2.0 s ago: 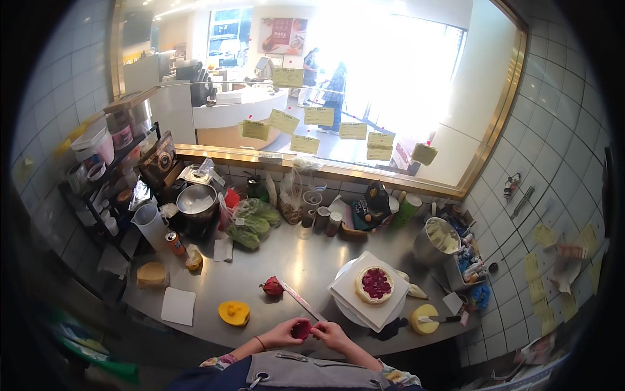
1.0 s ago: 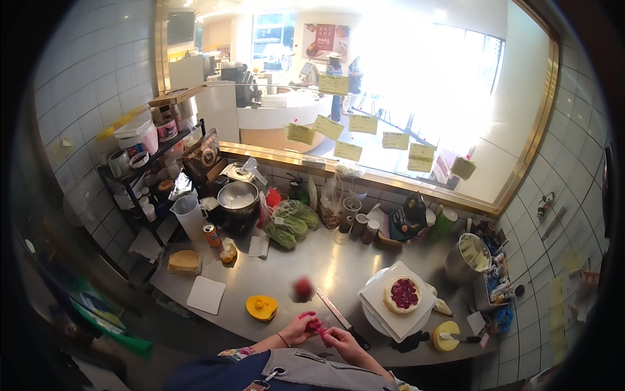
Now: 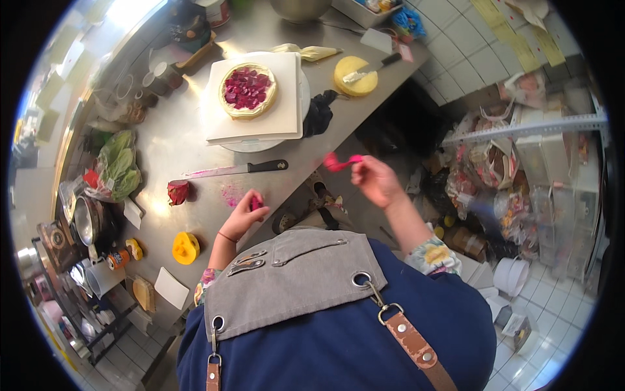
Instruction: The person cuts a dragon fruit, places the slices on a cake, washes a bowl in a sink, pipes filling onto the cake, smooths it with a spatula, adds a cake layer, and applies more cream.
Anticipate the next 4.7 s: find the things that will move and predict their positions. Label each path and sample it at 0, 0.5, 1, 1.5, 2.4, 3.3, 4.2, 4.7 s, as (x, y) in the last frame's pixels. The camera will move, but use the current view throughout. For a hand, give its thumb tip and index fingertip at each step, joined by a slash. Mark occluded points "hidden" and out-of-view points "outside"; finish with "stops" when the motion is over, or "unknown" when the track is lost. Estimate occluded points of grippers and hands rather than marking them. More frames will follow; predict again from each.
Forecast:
peeled red dragon fruit flesh: (255, 203) (237, 216) (236, 213) (237, 204) (232, 208) (235, 198) (236, 193) (243, 190)
long serrated knife with black handle: (237, 170) (237, 170) (231, 191) (245, 212) (237, 216) (262, 198) (248, 200) (268, 184)
left hand: (268, 208)/(262, 203) (225, 206)/(231, 207) (221, 208)/(227, 208) (220, 205)/(227, 202) (215, 205)/(224, 201) (241, 206)/(231, 198) (241, 203)/(235, 198) (250, 196)/(234, 185)
right hand: (365, 157)/(362, 162) (335, 172)/(325, 170) (284, 193)/(286, 185) (293, 212)/(299, 202) (290, 213)/(293, 204) (315, 202)/(288, 197) (296, 208)/(276, 199) (317, 199)/(300, 184)

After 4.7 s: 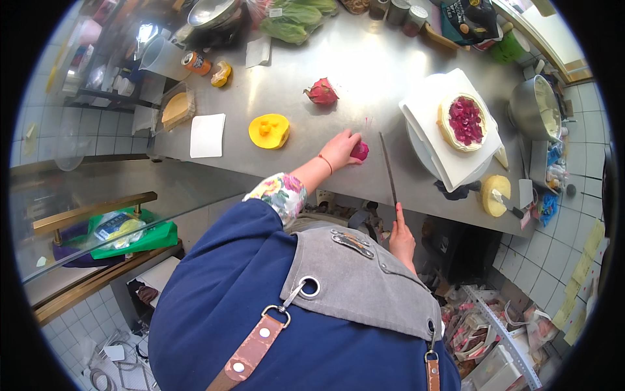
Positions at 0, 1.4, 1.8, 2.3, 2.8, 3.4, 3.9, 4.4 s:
peeled red dragon fruit flesh: (359, 151) (359, 152) (359, 151) (359, 150) (391, 137) (465, 119) stops
long serrated knife with black handle: (391, 178) (362, 172) (381, 180) (368, 180) (393, 173) (480, 155) (407, 200) (383, 188)
left hand: (359, 161)/(359, 140) (353, 161)/(353, 152) (356, 163)/(359, 143) (360, 159)/(359, 140) (389, 148)/(386, 129) (401, 98)/(399, 92) (395, 114)/(397, 109) (367, 160)/(372, 138)
right hand: (394, 224)/(401, 204) (374, 215)/(374, 195) (381, 220)/(387, 203) (371, 215)/(376, 198) (393, 221)/(402, 199) (465, 211)/(480, 192) (407, 244)/(415, 227) (389, 222)/(392, 205)

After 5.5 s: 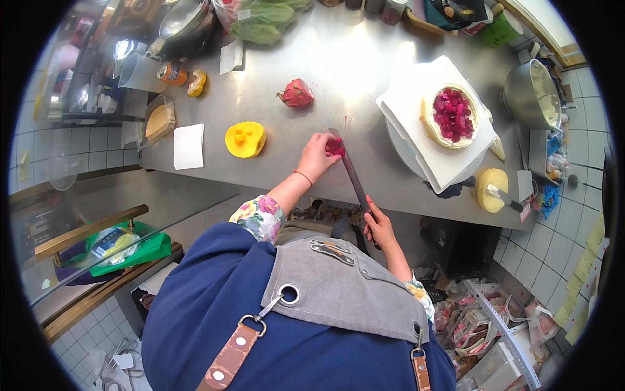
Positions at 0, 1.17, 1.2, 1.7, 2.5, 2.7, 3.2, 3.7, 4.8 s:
long serrated knife with black handle: (353, 179) (472, 156) (470, 158) (367, 182) (352, 176) (358, 175) (481, 173) (445, 172) (385, 146)
left hand: (339, 157)/(335, 140) (401, 119)/(399, 106) (384, 119)/(381, 108) (336, 154)/(335, 133) (337, 141)/(334, 130) (344, 138)/(340, 127) (457, 114)/(462, 102) (323, 116)/(323, 112) (443, 121)/(446, 114)
right hand: (364, 215)/(366, 197) (458, 217)/(471, 195) (456, 217)/(469, 196) (381, 222)/(383, 204) (364, 216)/(366, 198) (372, 220)/(374, 200) (456, 231)/(472, 211) (431, 230)/(444, 209) (395, 190)/(400, 175)

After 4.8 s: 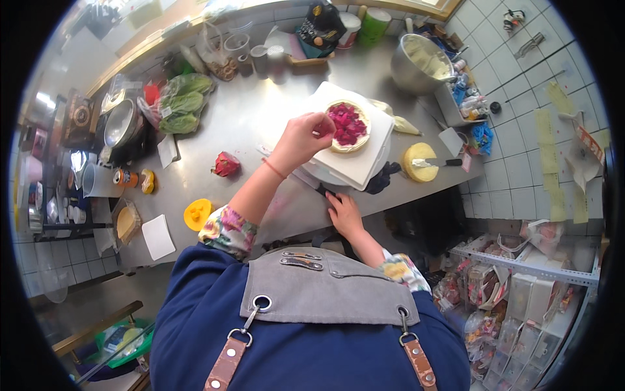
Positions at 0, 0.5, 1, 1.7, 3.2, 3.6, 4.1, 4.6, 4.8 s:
peeled red dragon fruit flesh: (347, 124) (339, 128) (341, 129) (343, 125) (337, 134) stops
long serrated knife with black handle: (305, 178) (336, 183) stops
left hand: (330, 137)/(331, 130) (332, 126)/(334, 118) (341, 137)/(337, 126) (343, 142)/(340, 137) (328, 129)/(325, 128) (333, 127)/(329, 123) (331, 117)/(326, 116) (336, 122)/(334, 119) (336, 121)/(334, 118)
right hand: (333, 208)/(330, 195) (350, 142)/(353, 132) (354, 118)/(352, 110) (361, 142)/(358, 139) (344, 121)/(337, 116) (346, 118)/(342, 113) (354, 114)/(351, 110) (361, 123)/(358, 121) (362, 127)/(360, 125)

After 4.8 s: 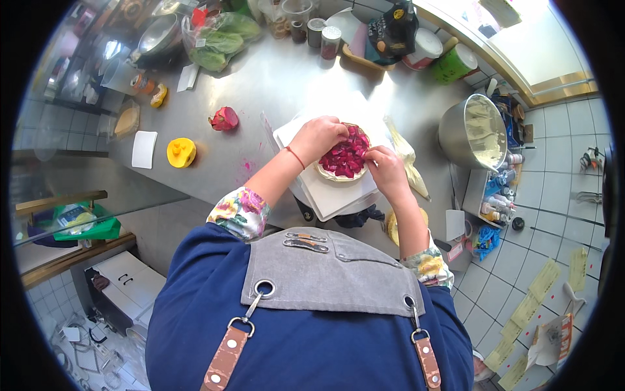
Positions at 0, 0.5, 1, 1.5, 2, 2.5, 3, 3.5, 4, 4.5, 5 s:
long serrated knife with black handle: (300, 200) (300, 200) (300, 200) (300, 200) (300, 200) (300, 200) (300, 200) (300, 200) (296, 192) (282, 208) (273, 210)
dark gray cleaning cloth: (358, 217) (358, 217) (358, 217) (358, 217) (355, 218) (362, 226) (292, 240) (221, 199) (259, 155) (290, 127) (286, 218)
left hand: (344, 138)/(344, 134) (325, 162)/(324, 155) (327, 147)/(331, 142) (320, 158)/(325, 151) (255, 129)/(284, 127) (265, 182)/(284, 188) (281, 226)/(303, 237) (227, 210)/(233, 199) (277, 165)/(269, 147) (299, 147)/(296, 137) (280, 233)/(290, 223)
right hand: (367, 160)/(366, 156) (349, 140)/(350, 134) (354, 141)/(353, 137) (338, 165)/(334, 157) (371, 210)/(382, 201) (378, 234)/(382, 228) (281, 239)/(283, 236) (272, 228)/(274, 213) (311, 240)/(321, 230) (296, 269)/(305, 261) (299, 263)/(306, 256)

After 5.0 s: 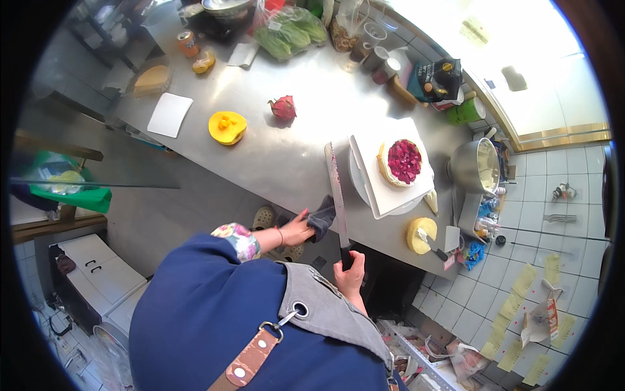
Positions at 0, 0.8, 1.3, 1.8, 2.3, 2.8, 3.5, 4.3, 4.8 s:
long serrated knife with black handle: (339, 203) (290, 212) (318, 188) hidden hidden hidden hidden hidden hidden
dark gray cleaning cloth: (321, 217) (263, 184) (213, 186) (99, 283) (61, 314) (60, 313) (62, 305) (61, 296) (61, 305)
left hand: (313, 232)/(323, 222) (270, 172)/(271, 167) (219, 181)/(230, 164) (102, 273)/(103, 251) (64, 310)/(58, 303) (63, 309)/(62, 308) (67, 305)/(66, 303) (65, 302)/(62, 295) (64, 307)/(65, 305)
right hand: (340, 260)/(350, 252) (323, 252)/(327, 241) (347, 226)/(350, 215) (226, 212)/(215, 210) (93, 240)/(93, 240) (59, 276)/(60, 281) (68, 309)/(69, 307) (60, 298)/(62, 300) (62, 310)/(62, 305)

